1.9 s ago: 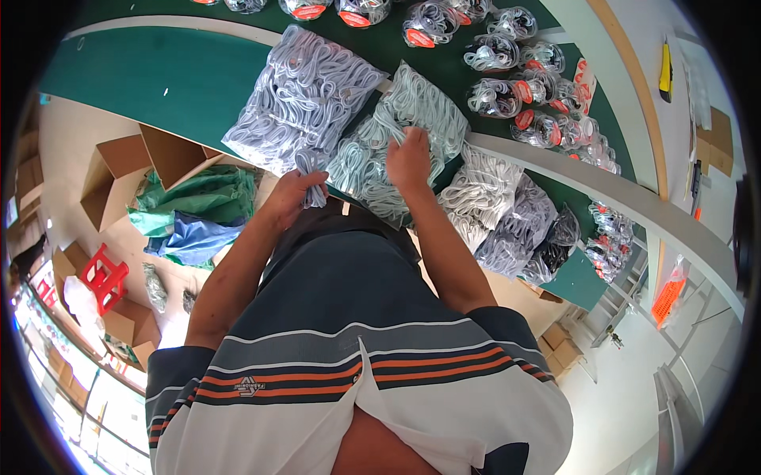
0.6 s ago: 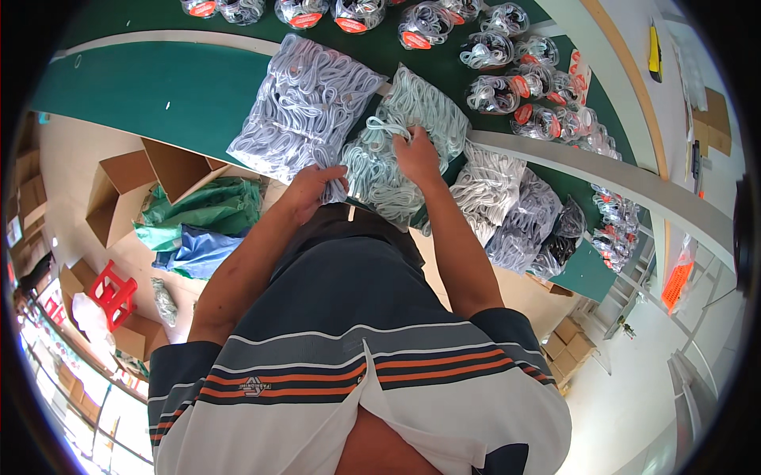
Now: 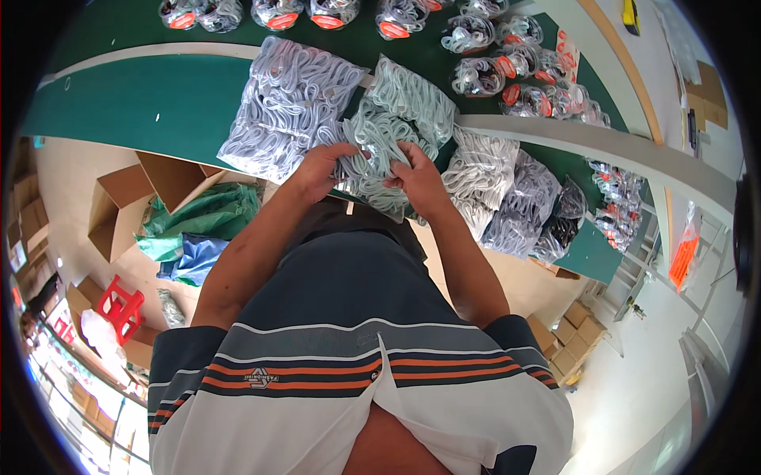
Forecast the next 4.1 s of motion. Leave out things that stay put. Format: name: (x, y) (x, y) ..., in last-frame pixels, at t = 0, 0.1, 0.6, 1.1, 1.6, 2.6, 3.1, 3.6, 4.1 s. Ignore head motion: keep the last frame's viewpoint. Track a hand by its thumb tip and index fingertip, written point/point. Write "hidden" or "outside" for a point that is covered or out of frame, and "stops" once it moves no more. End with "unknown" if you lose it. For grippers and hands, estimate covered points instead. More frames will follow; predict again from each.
bunch of coiled cables in mixed colours: (338, 152) (345, 155) (390, 196) (414, 214) (416, 219) (423, 227) (420, 216) (456, 224) (462, 243)
left hand: (354, 147)/(365, 150) (363, 153)/(374, 156) (404, 185)/(408, 186) (424, 212)/(428, 215) (426, 215)/(429, 212) (437, 232)/(437, 223) (428, 217)/(432, 209) (462, 221)/(462, 216) (470, 237)/(469, 234)
right hand: (391, 164)/(390, 150) (393, 163)/(393, 149) (402, 196)/(403, 181) (455, 183)/(453, 178) (471, 179)/(471, 177) (445, 225)/(441, 227) (459, 185)/(459, 182) (499, 217)/(498, 210) (510, 200)/(516, 202)

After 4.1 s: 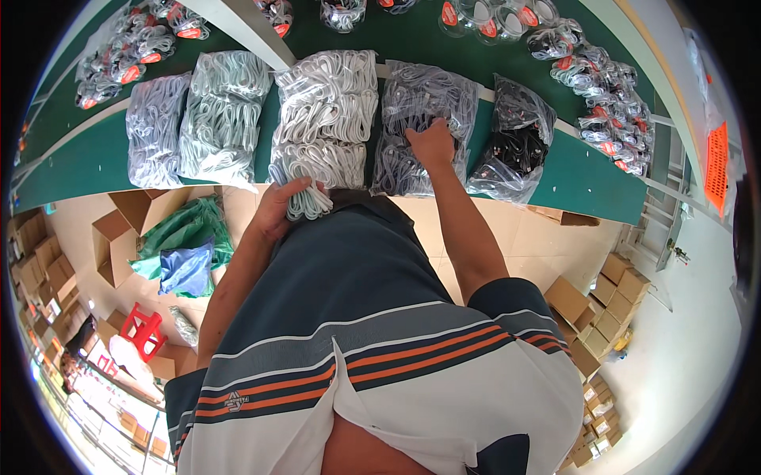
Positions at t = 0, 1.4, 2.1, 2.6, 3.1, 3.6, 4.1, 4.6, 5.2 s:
bunch of coiled cables in mixed colours: (303, 192) (340, 228) (423, 168) (399, 167) (410, 165) (451, 157) (464, 164) (497, 162) (491, 175)
left hand: (307, 182)/(317, 179) (354, 230)/(348, 216) (434, 175)/(434, 158) (403, 161)/(413, 153) (409, 159)/(423, 152) (457, 151)/(461, 147) (466, 154)/(468, 150) (504, 161)/(502, 152) (500, 174)/(500, 166)
right hand: (415, 128)/(431, 130) (467, 127)/(465, 125) (449, 137)/(446, 144) (425, 148)/(423, 152) (443, 138)/(440, 146) (492, 131)/(494, 127) (524, 158)/(528, 152) (539, 153)/(532, 145) (507, 162)/(494, 163)

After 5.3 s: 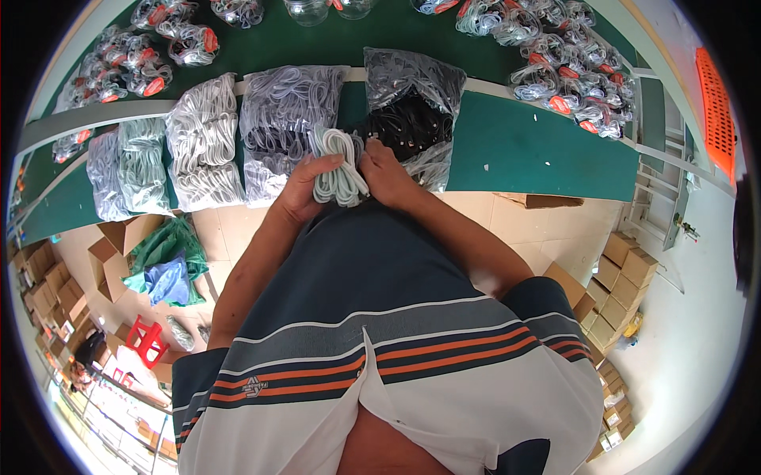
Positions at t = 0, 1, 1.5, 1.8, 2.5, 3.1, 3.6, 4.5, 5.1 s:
bunch of coiled cables in mixed colours: (340, 166) (343, 156) (355, 136) (384, 122) (463, 155) (408, 150) (390, 186) (383, 189) (370, 136)
clear plastic jar: (353, 6) (353, 6) (353, 6) (353, 6) outside (368, 144) (367, 178) (372, 187) (371, 136)
left hand: (336, 166)/(348, 155) (341, 150)/(354, 140) (366, 157)/(358, 129) (382, 171)/(385, 116) (347, 3)/(330, 1) (351, 172)/(348, 144) (365, 198)/(371, 166) (364, 205)/(361, 166) (379, 165)/(367, 117)
right hand: (360, 156)/(356, 161) (376, 145)/(380, 139) (343, 149)/(365, 121) (373, 139)/(381, 113) (461, 156)/(450, 132) (409, 160)/(418, 120) (401, 200)/(392, 178) (383, 187)/(392, 179) (362, 132)/(383, 100)

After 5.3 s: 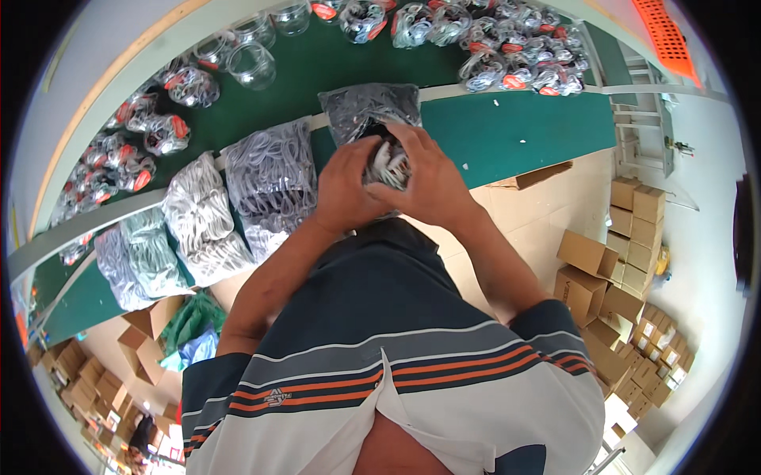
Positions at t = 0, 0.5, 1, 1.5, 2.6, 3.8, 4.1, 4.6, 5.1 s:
bunch of coiled cables in mixed colours: (388, 164) (468, 139) (474, 143) (469, 141) (466, 132) hidden hidden hidden hidden
clear plastic jar: (388, 164) (474, 139) (486, 142) (482, 138) (469, 131) hidden hidden hidden hidden
left hand: (393, 188)/(379, 142) (439, 175)/(432, 141) (460, 163)/(470, 144) (461, 162)/(466, 149) (391, 177)/(390, 170) (362, 181)/(353, 176) (372, 147)/(361, 147) (377, 146)/(367, 141) (380, 155)/(379, 154)
right hand: (378, 188)/(391, 132) (469, 148)/(489, 113) (469, 146)/(487, 122) (471, 148)/(481, 126) (475, 145)/(475, 140) outside (414, 143)/(419, 134) (412, 153)/(422, 141) (404, 146)/(408, 134)

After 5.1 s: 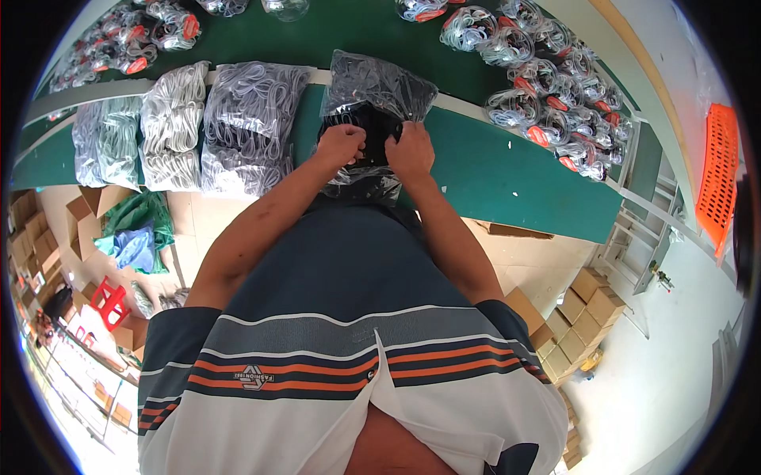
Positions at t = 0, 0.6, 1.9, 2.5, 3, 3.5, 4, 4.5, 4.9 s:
bunch of coiled cables in mixed colours: hidden (383, 129) (348, 150) (254, 158) (208, 185) (201, 191) (200, 172) (214, 153) (209, 171)
left hand: (364, 137)/(366, 135) (370, 131)/(374, 134) (337, 135)/(352, 140) (261, 144)/(272, 145) (206, 172)/(215, 173) (199, 180)/(209, 182) (206, 178)/(206, 174) (220, 169)/(217, 152) (208, 163)/(216, 153)
right hand: (395, 139)/(405, 130) (388, 147)/(396, 141) (354, 141)/(358, 146) (255, 159)/(263, 143) (235, 134)/(251, 124) (231, 123)/(253, 113) (244, 123)/(257, 121) (224, 147)/(224, 155) (216, 143)/(221, 135)

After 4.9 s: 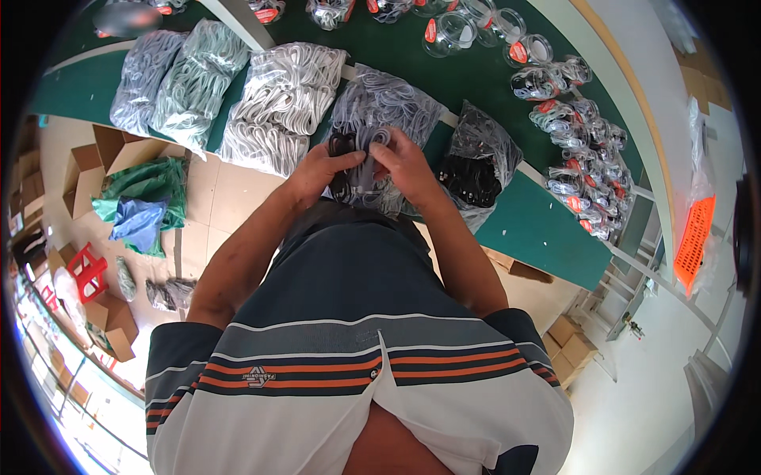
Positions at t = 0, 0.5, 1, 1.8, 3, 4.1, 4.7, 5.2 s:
bunch of coiled cables in mixed colours: (352, 166) (347, 183) (244, 170) (210, 168) (240, 124) (150, 139) (149, 131) (159, 88)
left hand: (360, 158)/(361, 150) (357, 176)/(363, 172) (253, 164)/(259, 163) (216, 161)/(223, 160) (242, 112)/(250, 107) (152, 130)/(160, 128) (151, 122)/(159, 121) (157, 94)/(165, 88)
right hand: (379, 143)/(374, 136) (357, 157)/(355, 158) (276, 109)/(271, 101) (277, 109)/(276, 104) (258, 109)/(257, 109) (240, 88)/(249, 77) (232, 88)/(243, 83) (177, 76)/(184, 69)

